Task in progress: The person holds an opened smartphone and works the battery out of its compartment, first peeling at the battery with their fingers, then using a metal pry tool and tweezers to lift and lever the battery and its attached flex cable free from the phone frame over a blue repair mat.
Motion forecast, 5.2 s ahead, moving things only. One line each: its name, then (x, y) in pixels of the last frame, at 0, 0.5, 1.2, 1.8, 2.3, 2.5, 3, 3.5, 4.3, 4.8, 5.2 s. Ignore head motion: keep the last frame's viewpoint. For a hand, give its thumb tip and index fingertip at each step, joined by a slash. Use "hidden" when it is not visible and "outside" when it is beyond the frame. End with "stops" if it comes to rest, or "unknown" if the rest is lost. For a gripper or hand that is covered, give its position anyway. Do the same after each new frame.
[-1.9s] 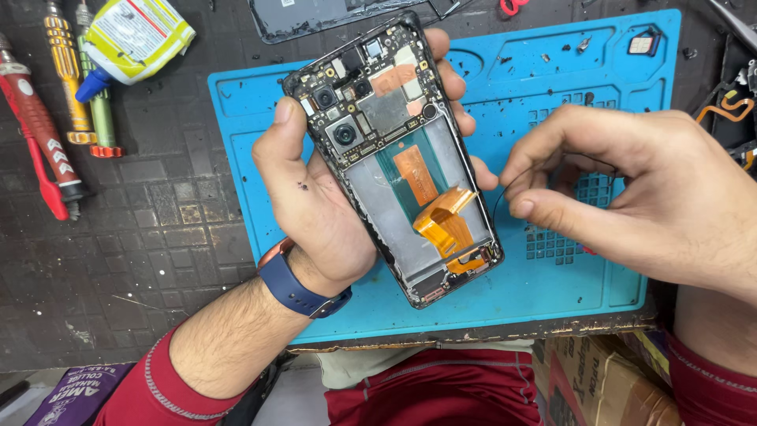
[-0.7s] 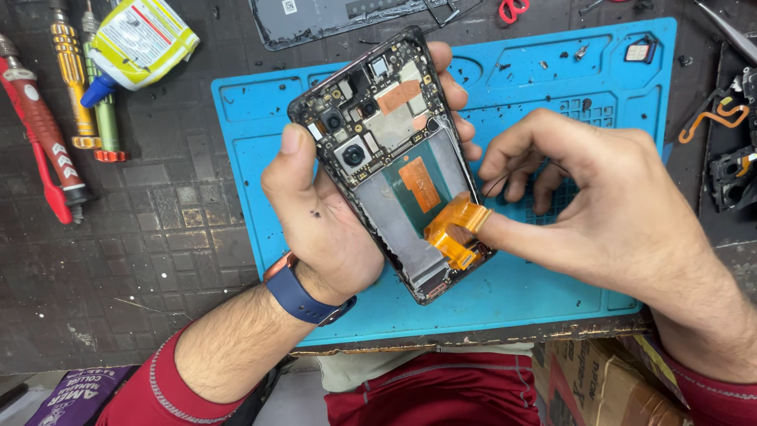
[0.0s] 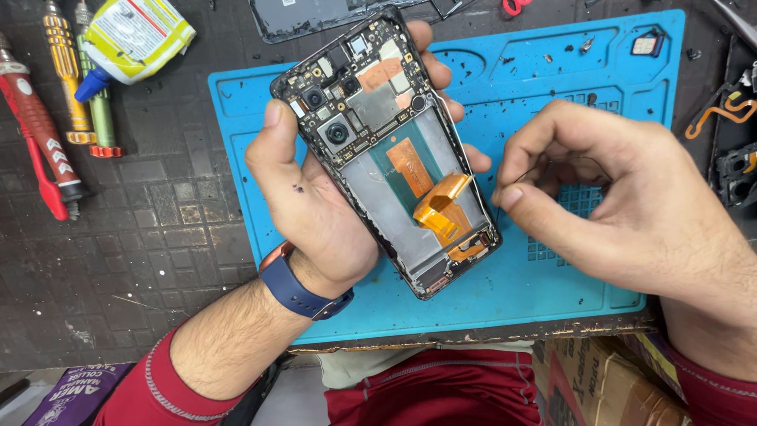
opened smartphone: (387, 154) (404, 185) (394, 175) (394, 170) (396, 175) (381, 167) (386, 159) (385, 157) (469, 203) (454, 208) (461, 200)
metal tweezers: (736, 25) (736, 25) (736, 25) (736, 25) (736, 25) (736, 25) (736, 25) (730, 30) (675, 68) (622, 105) (611, 109)
left hand: (264, 105)/(400, 62) (291, 103)/(427, 63) (232, 105)/(405, 78) (311, 139)/(421, 84) (370, 231)/(436, 93) (358, 195)/(427, 83) (376, 158)/(408, 70) (369, 150)/(406, 66) (486, 120)/(484, 115) (473, 144)/(414, 117) (462, 152)/(416, 85)
right hand: (509, 200)/(511, 182) (572, 123)/(544, 136) (586, 119)/(552, 137) (520, 172)/(593, 69) unknown

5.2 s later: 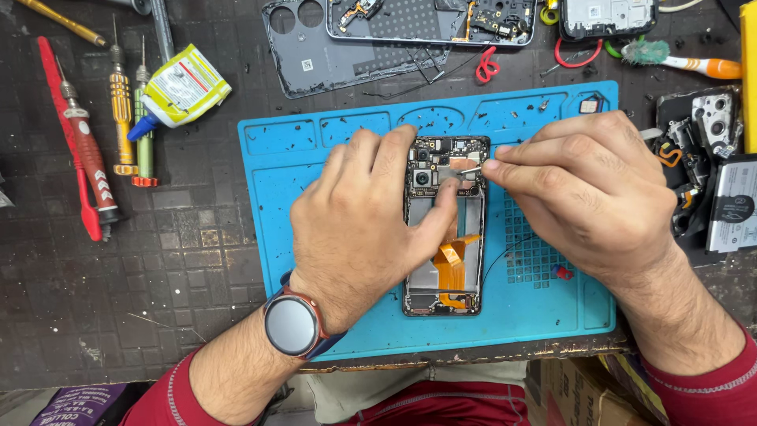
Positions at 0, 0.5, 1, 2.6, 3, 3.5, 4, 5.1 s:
opened smartphone: (446, 225) (446, 224) (448, 223) (442, 223) (446, 229) (456, 212) (418, 212) (384, 239)
metal tweezers: (556, 154) (556, 171) (558, 187) (553, 190) (541, 175) (666, 138) hidden (588, 232)
left hand: (446, 185)/(409, 133) (460, 195)/(453, 187) (476, 235)/(457, 216) (437, 204)/(381, 134) (440, 199)/(430, 175) (437, 198)/(443, 169) (433, 217)/(431, 162) (424, 262)/(369, 181)
right hand: (501, 165)/(500, 166) (496, 181)/(491, 173) (522, 184)/(501, 182) (529, 184)/(504, 177) (532, 172)/(503, 178) (733, 109)/(696, 113) unknown

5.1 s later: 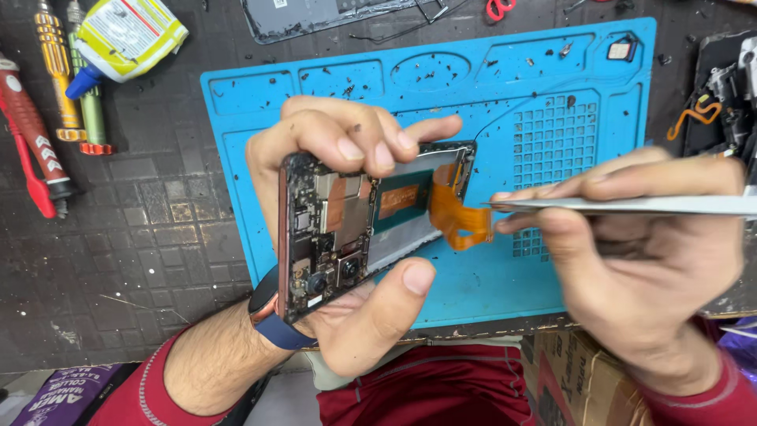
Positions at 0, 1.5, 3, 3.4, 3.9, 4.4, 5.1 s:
opened smartphone: (373, 219) (358, 188) (359, 233) (352, 218) (346, 158) (345, 174) (368, 178)
metal tweezers: (627, 206) (561, 269) (549, 279) (554, 272) (589, 248) (429, 238) (397, 246)
left hand: (424, 247)/(353, 145) (391, 200)/(317, 158) (401, 287)/(308, 229) (411, 245)/(334, 158) (292, 154)/(393, 61) (282, 141)/(423, 73) (348, 115)/(433, 77)
right hand: (553, 208)/(614, 177) (482, 240)/(529, 244) (476, 231)/(519, 247) (482, 228)/(525, 235) (513, 241)/(526, 228) (443, 239)/(435, 180) (442, 250)/(418, 217)

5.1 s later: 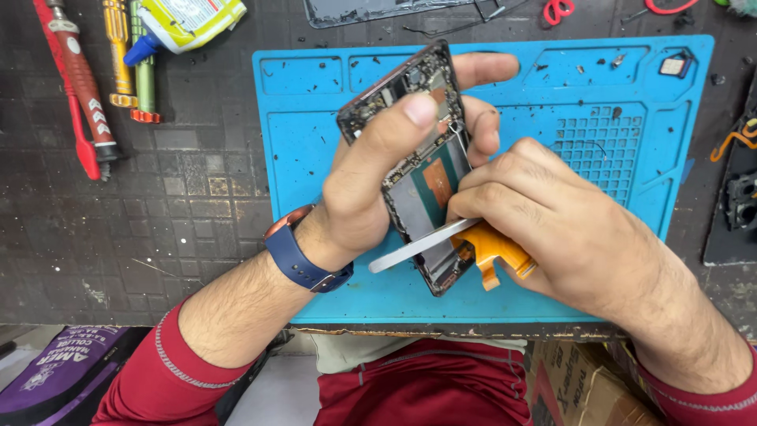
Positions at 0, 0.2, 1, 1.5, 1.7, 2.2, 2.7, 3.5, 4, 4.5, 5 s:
opened smartphone: (420, 169) (422, 170) (421, 181) (415, 175) (417, 180) (418, 185) (421, 181) (451, 135) (462, 140) stops
metal tweezers: (432, 239) (430, 241) (437, 260) (434, 269) (430, 267) (433, 274) (428, 272) (450, 237) (437, 239) (443, 241) (446, 244)
left hand: (413, 106)/(490, 76) (420, 107)/(489, 69) (416, 112)/(486, 79) (401, 103)/(489, 81) (409, 97)/(492, 85) (412, 92)/(493, 91) (420, 97)/(498, 89) (470, 152)/(493, 67) (494, 132)/(520, 132) (494, 135)/(521, 132) (486, 125)/(516, 110)
right hand: (474, 248)/(458, 213) (485, 250)/(455, 209) (491, 262)/(455, 225) (475, 246)/(450, 217) (475, 252)/(452, 221) (480, 259)/(458, 230) (481, 267)/(450, 236) (476, 224)/(478, 195) (485, 227)/(465, 205) (484, 248)/(468, 209) (488, 255)/(468, 219)

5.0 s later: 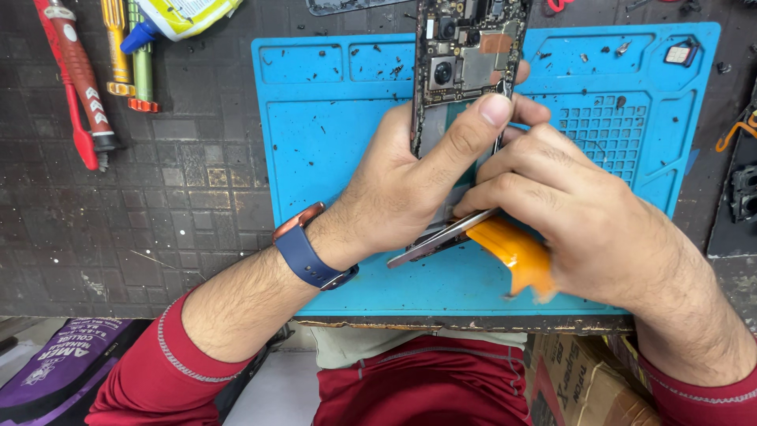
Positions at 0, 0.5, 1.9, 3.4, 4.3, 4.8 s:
opened smartphone: (465, 124) (462, 124) (410, 130) (421, 136) (414, 144) (414, 141)
metal tweezers: (447, 234) (443, 234) (731, 176) (630, 258) (589, 256) (567, 251)
left hand: (489, 110)/(519, 97) (492, 112)/(517, 104) (480, 170)/(456, 75) (508, 193)/(472, 94) (476, 180)/(454, 83) (496, 205)/(454, 83)
right hand: (490, 246)/(470, 209) (484, 241)/(468, 204) (744, 181)/(734, 161) (570, 245)/(614, 243) (569, 258)/(588, 262) (570, 258)/(581, 233)

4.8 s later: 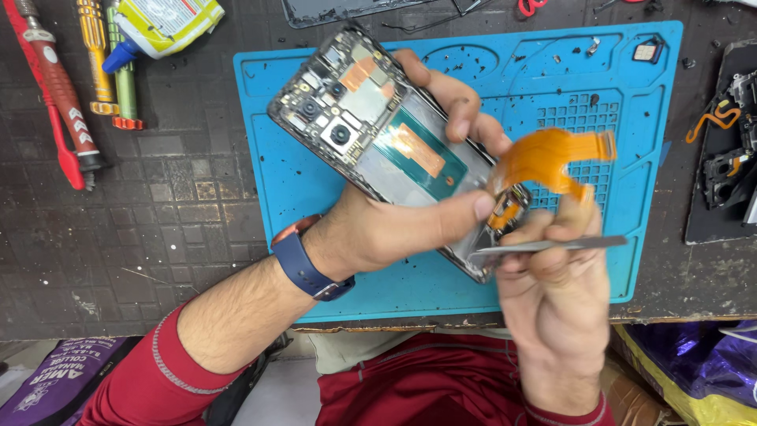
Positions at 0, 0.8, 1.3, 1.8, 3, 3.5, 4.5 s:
opened smartphone: (396, 148) (391, 145) (390, 146) (392, 146) (396, 155) (402, 166) (389, 143)
metal tweezers: (550, 246) (622, 280) (593, 295) (615, 290) (543, 192) hidden hidden
left hand: (479, 205)/(430, 91) (485, 207)/(428, 96) (474, 196)/(428, 90) (451, 192)/(441, 100) (460, 196)/(439, 92) (457, 214)/(442, 123) (450, 198)/(433, 85)
right hand: (553, 253)/(563, 228) (551, 259)/(597, 248) (523, 264)/(561, 257) (565, 248)/(600, 250) (513, 183)/(529, 178) outside/(731, 179) (703, 43)/(744, 13)

